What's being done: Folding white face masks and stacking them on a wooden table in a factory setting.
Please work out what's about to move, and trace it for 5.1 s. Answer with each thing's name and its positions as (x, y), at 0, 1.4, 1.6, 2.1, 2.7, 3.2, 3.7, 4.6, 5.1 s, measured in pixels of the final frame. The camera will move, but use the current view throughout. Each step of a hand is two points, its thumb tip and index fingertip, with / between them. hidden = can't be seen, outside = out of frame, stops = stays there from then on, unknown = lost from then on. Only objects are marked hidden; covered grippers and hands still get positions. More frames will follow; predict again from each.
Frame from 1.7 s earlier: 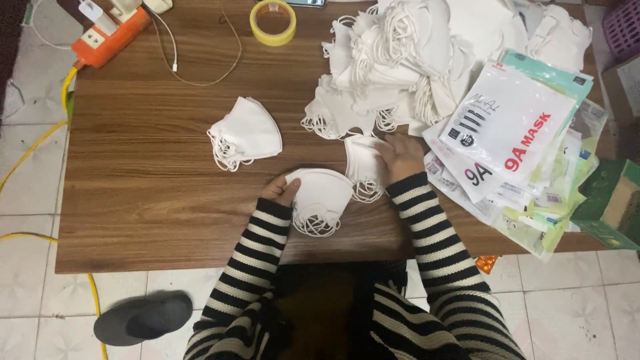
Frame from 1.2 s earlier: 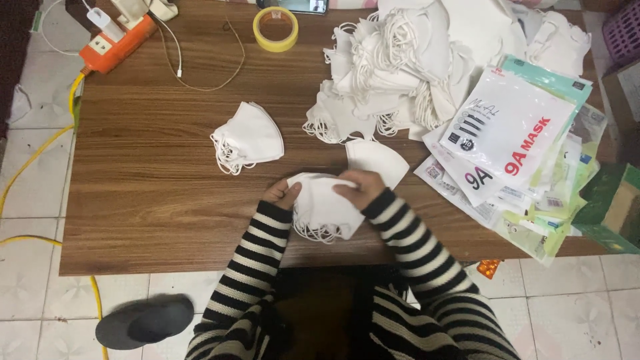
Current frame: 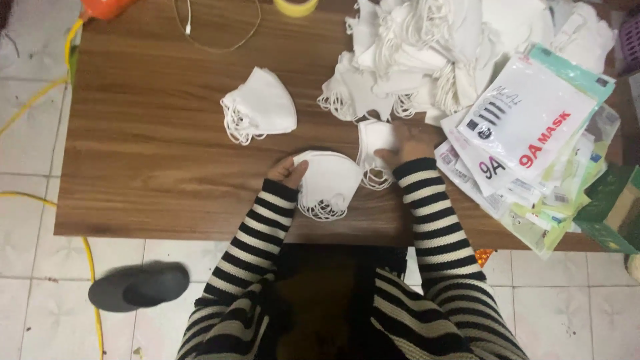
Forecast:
stack of white folded masks: (328, 182) (294, 177) (299, 175) (318, 173) (318, 172) (313, 176) (315, 179) stops
loose pile of white masks: (259, 105) (249, 102) (269, 110) (383, 135) (390, 136) stops
left hand: (314, 159)/(316, 157) (273, 159)/(274, 152) (277, 157)/(278, 148) (301, 151)/(300, 145) (299, 148)/(301, 146) (300, 154)/(301, 150) (305, 161)/(304, 155) (298, 161)/(302, 151) (299, 160)/(297, 156)
right hand: (376, 151)/(395, 123) (252, 113)/(276, 80) (274, 119)/(290, 92) (386, 134)/(401, 105) (387, 134)/(398, 129) (323, 156)/(331, 159) (321, 164)/(330, 164) (392, 130)/(406, 126) (323, 165)/(329, 156)

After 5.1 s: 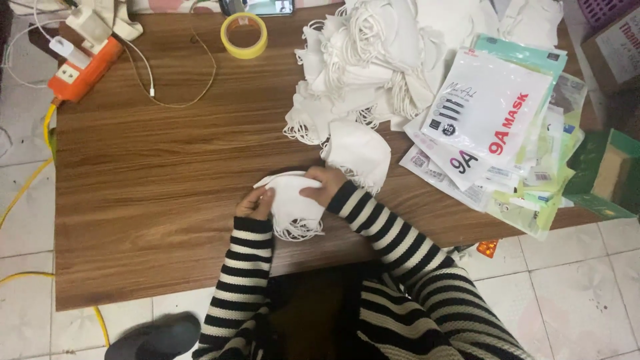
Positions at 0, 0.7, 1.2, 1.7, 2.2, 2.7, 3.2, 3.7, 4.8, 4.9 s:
right hand: (299, 192)/(303, 182) (353, 156)/(365, 131) (355, 143)/(357, 139) (308, 182)/(311, 179) (303, 186)/(305, 181) (354, 154)/(366, 135) (357, 151)/(366, 139) (316, 180)/(322, 170) (352, 152)/(366, 127) (353, 153)/(363, 128)

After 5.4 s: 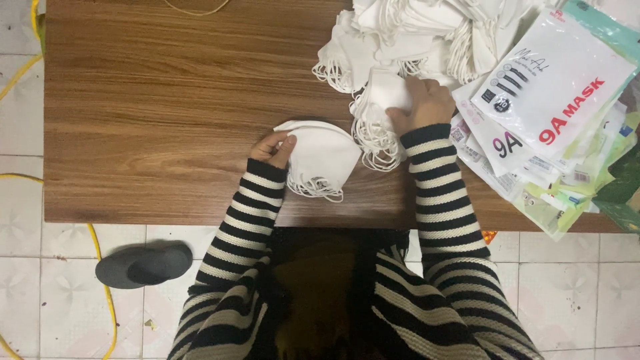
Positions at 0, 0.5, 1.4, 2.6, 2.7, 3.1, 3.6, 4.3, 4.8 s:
stack of white folded masks: (321, 157) (320, 157) (297, 135) stops
small stack of white folded masks: hidden (391, 110) (324, 171) (316, 173) (318, 173) (312, 166) stops
left hand: (294, 134)/(296, 132) (291, 139)/(293, 137) (300, 155)/(303, 142) (296, 161)/(297, 147) (291, 155)/(292, 142) (292, 154)/(288, 145) (295, 148)/(292, 140) (280, 153)/(282, 146) (296, 144)/(300, 135)
right hand: (391, 110)/(410, 81) (403, 101)/(416, 100) (330, 155)/(336, 143) (324, 155)/(339, 130) (329, 161)/(337, 146) (388, 98)/(407, 87) (392, 110)/(413, 86) (401, 101)/(415, 94) (344, 142)/(349, 130)

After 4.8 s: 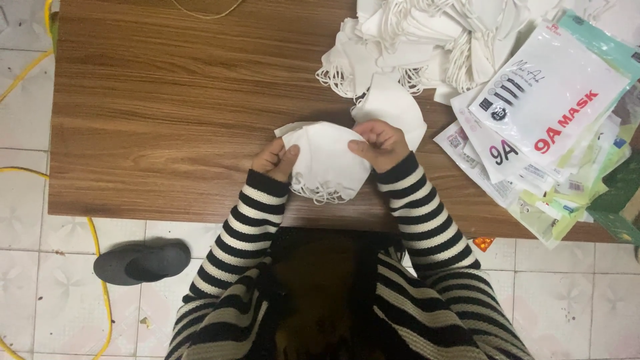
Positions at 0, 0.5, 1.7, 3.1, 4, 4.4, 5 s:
stack of white folded masks: (298, 130) (298, 130) (298, 130) (298, 130) (298, 130) (298, 130) (318, 124)
small stack of white folded masks: (318, 163) (316, 165) (322, 163) (325, 165) (320, 163) (321, 161) (318, 144)
left hand: (300, 143)/(304, 135) (295, 146)/(301, 137) (291, 144)/(300, 137) (295, 144)/(301, 134) (302, 146)/(300, 141) (307, 144)/(299, 132) (294, 126)/(293, 117)
right hand: (347, 143)/(352, 132) (352, 148)/(353, 135) (346, 138)/(356, 137) (350, 137)/(359, 135) (389, 115)/(395, 109) (389, 117)/(414, 92) (389, 120)/(413, 99)

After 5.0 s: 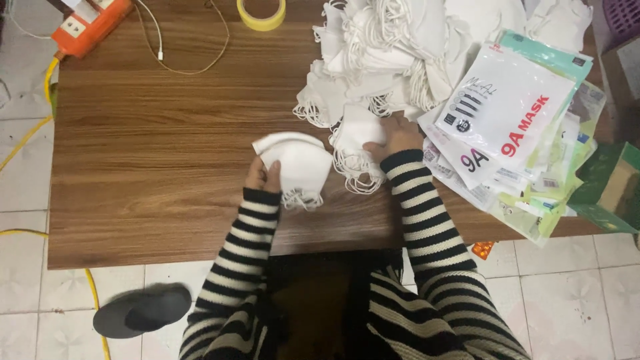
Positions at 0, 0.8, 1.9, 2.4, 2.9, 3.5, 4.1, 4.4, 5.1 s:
stack of white folded masks: (292, 155) (261, 135) stops
small stack of white folded masks: (300, 173) (316, 188) (313, 184) (315, 183) (315, 181) (315, 193) (316, 191) stops
left hand: (276, 159)/(275, 151) (295, 172)/(293, 163) (295, 164)/(296, 155) (293, 164)/(295, 155) (292, 164)/(293, 155) (299, 177)/(303, 168) (302, 177)/(304, 166) (298, 173)/(300, 163) (294, 172)/(298, 163)
right hand: (364, 144)/(383, 122) (365, 146)/(380, 115) (323, 169)/(328, 165) (361, 140)/(377, 113) (376, 128)/(382, 123) (326, 174)/(329, 168) (323, 172)/(327, 166) (349, 145)/(355, 139) (369, 132)/(376, 122)

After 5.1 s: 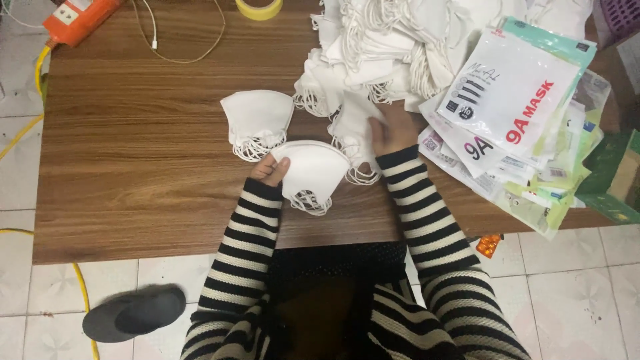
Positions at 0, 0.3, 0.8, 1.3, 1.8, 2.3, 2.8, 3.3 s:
left hand: (291, 157)/(295, 149) (293, 159)/(292, 149) (290, 162)/(293, 151) (294, 163)/(295, 151) (292, 161)/(291, 150) (304, 167)/(301, 154) (298, 169)/(306, 162) (297, 155)/(305, 152)
right hand: (369, 116)/(376, 106) (383, 129)/(394, 120) (332, 160)/(334, 149) (324, 161)/(329, 152) (340, 162)/(342, 158) (332, 149)/(339, 145) (362, 118)/(370, 100) (319, 156)/(322, 153)

